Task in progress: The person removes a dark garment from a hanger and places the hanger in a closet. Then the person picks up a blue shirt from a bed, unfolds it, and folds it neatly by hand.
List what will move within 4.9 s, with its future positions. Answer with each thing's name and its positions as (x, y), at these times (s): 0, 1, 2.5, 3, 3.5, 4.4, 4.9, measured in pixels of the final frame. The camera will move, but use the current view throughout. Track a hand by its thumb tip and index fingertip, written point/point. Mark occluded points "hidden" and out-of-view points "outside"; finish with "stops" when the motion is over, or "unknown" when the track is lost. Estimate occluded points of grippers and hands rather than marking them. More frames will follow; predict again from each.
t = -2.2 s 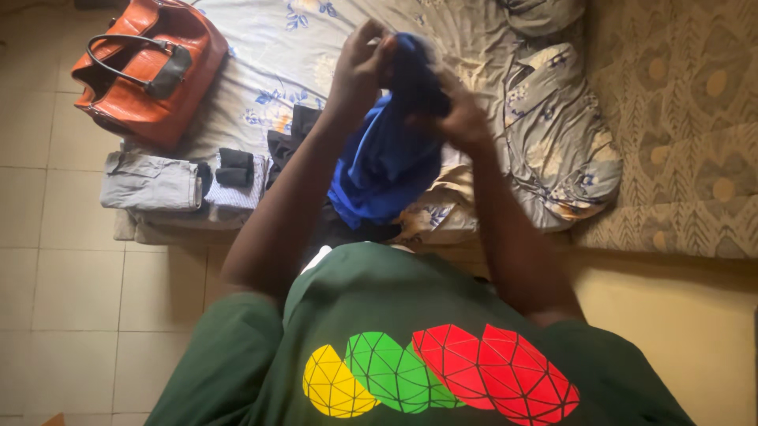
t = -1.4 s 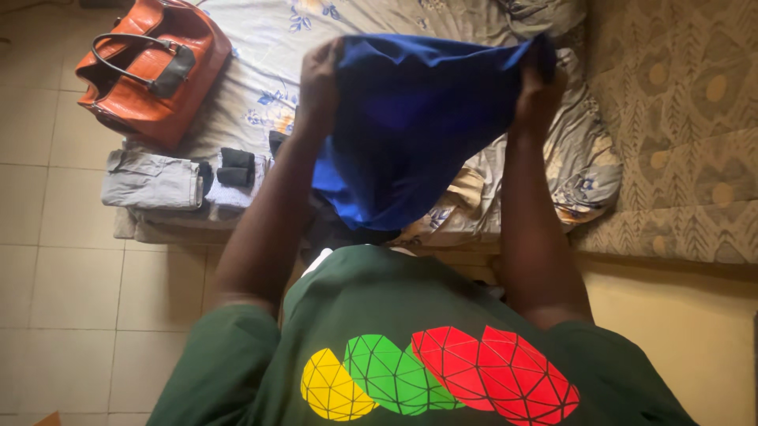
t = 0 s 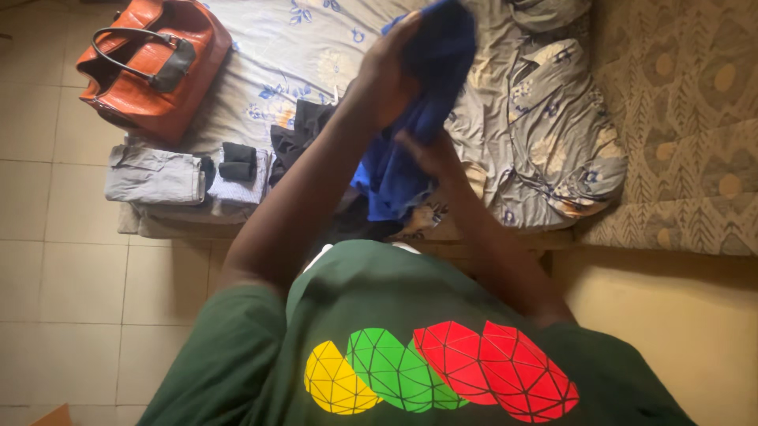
blue shirt with embroidered neckline: (415, 118) (502, 92) (436, 159) (423, 126) (394, 133) (411, 132) (405, 130)
left hand: (411, 21)/(439, 20) (383, 124)/(409, 130) (414, 135)/(431, 129) (333, 77)/(351, 85) (367, 65)/(376, 59) (333, 102)/(339, 82) (364, 56)/(396, 61)
right hand: (403, 140)/(423, 110) (610, 78)/(589, 55) (415, 130)/(414, 127) (561, 69)/(558, 53) (417, 109)/(413, 105) (478, 72)/(475, 89) (453, 99)/(449, 97)

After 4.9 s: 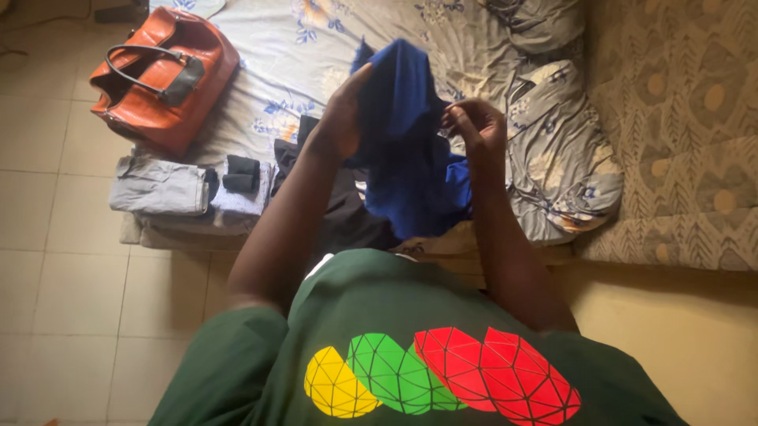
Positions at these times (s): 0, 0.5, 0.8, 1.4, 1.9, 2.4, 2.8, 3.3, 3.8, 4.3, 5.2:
blue shirt with embroidered neckline: (405, 142) (414, 152) (410, 155) (410, 134) (419, 126) (461, 144) (423, 177) (412, 186) (417, 171) (405, 183) (413, 189)
left hand: (367, 71)/(397, 76) (429, 167)/(444, 146) (373, 129)/(367, 123) (354, 76)/(370, 62) (408, 65)/(405, 18) (406, 166)/(389, 152) (419, 144)/(432, 138) (402, 145)/(406, 134) (386, 117)/(386, 125) (406, 135)/(405, 128) (414, 145)/(415, 134)
right hand: (452, 114)/(448, 112) (440, 167)/(451, 137) (412, 116)/(414, 99) (491, 111)/(511, 87) (425, 129)/(416, 124) (558, 74)/(559, 61) (463, 119)/(468, 86) (439, 141)/(442, 132) (465, 114)/(469, 112) (439, 137)/(433, 131) (426, 143)/(423, 134)

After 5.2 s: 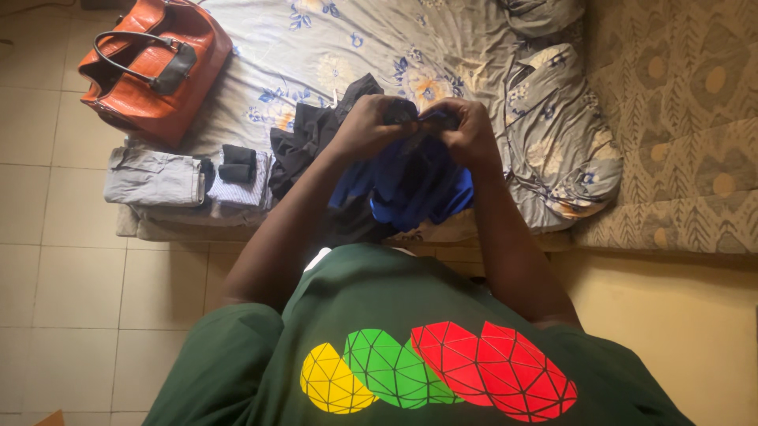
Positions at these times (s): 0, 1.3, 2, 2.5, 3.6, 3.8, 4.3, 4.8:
blue shirt with embroidered neckline: (412, 175) (406, 167) (407, 180) (410, 181) (433, 176) (431, 167) (394, 178) (388, 276)
left hand: (413, 129)/(414, 119) (397, 106)/(396, 103) (414, 130)/(410, 119) (416, 130)/(413, 121) (417, 147)/(425, 137) (426, 126)/(432, 126) (363, 128)/(386, 114) (360, 195)/(366, 204)
right hand: (425, 128)/(422, 118) (453, 114)/(454, 109) (427, 122)/(423, 113) (428, 126)/(424, 121) (472, 151)/(461, 118) (454, 178)/(454, 133) (436, 189)/(437, 184) (445, 238)/(453, 237)

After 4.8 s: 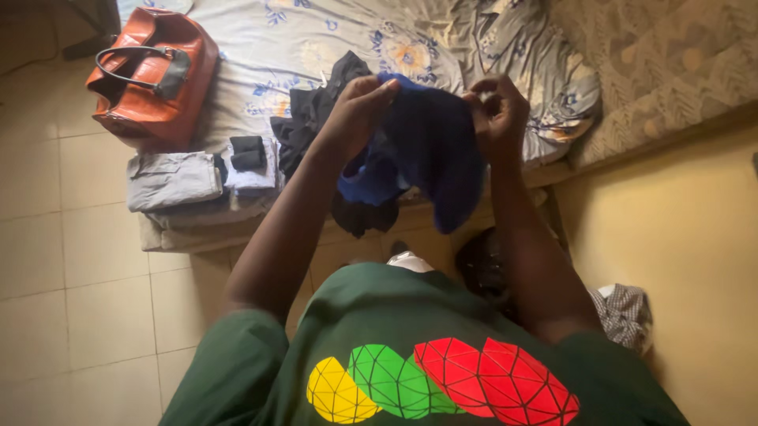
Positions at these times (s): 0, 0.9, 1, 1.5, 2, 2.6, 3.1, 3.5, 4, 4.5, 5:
blue shirt with embroidered neckline: (424, 148) (429, 134) (431, 133) (431, 125) (453, 108) (483, 108) (516, 76) (491, 45) (405, 95) (362, 68) (308, 167)
left hand: (386, 76)/(393, 85) (423, 80)/(413, 80) (421, 76)/(411, 78) (424, 64)/(424, 70) (415, 54)/(425, 61) (416, 129)/(418, 128) (370, 85)/(362, 78) outside outside outside (92, 78)/(59, 48)
right hand: (468, 93)/(475, 90) (481, 87)/(478, 87) (487, 80)/(493, 74) (487, 81)/(487, 74) (500, 34)/(497, 41) (582, 0)/(579, 23) outside outside outside outside outside

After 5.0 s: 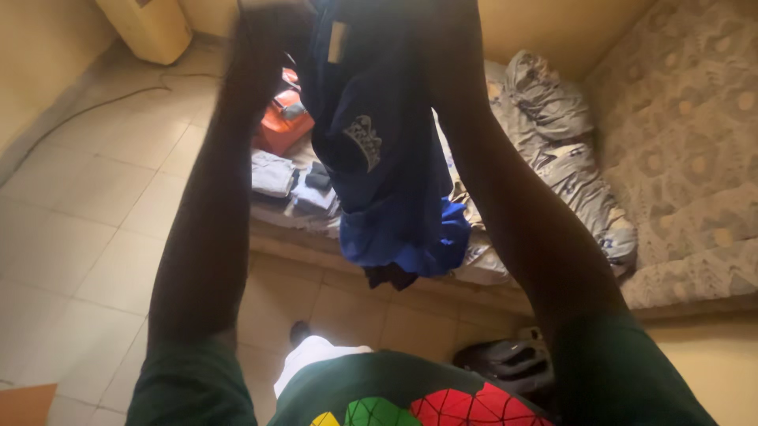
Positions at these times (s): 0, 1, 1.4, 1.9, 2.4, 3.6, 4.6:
blue shirt with embroidered neckline: (385, 148) (395, 142) (397, 124) (405, 118) (433, 133) (379, 114) (176, 151)
left hand: (301, 47)/(296, 28) (300, 72)/(303, 82) (273, 59)/(255, 17) (220, 10)/(242, 25) (309, 91)/(314, 97) (259, 27)/(256, 11) outside
right hand: (411, 28)/(410, 11) (478, 39)/(492, 24) (495, 58)/(510, 43) (521, 54)/(520, 68) (545, 44)/(537, 67) (539, 92)/(565, 75) (338, 26)/(357, 62)

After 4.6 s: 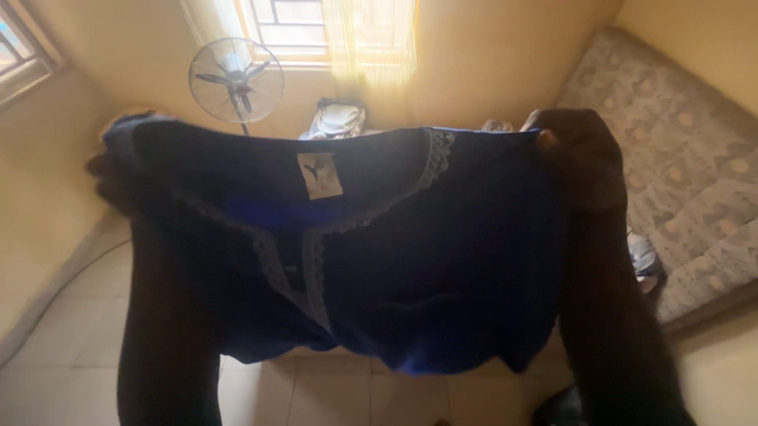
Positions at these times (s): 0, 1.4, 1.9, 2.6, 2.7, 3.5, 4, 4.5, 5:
blue shirt with embroidered neckline: (367, 248) (500, 211) (495, 200) (493, 207) (485, 213) (479, 247) (461, 244) (454, 213) (465, 214)
left hand: (195, 154)/(191, 150) (371, 103)/(370, 104) (369, 99)/(367, 101) (374, 93)/(376, 95) (367, 111)/(369, 113) (326, 136)/(326, 139) (326, 135)/(323, 137) (349, 100)/(342, 109) (360, 103)/(358, 110)
right hand: (534, 136)/(530, 154) (672, 118)/(670, 119) (675, 115)/(671, 134) (691, 101)/(681, 119) (665, 123)/(671, 138) (681, 157)/(679, 170) (686, 132)/(686, 142) (643, 119)/(641, 130) (606, 128)/(607, 134)

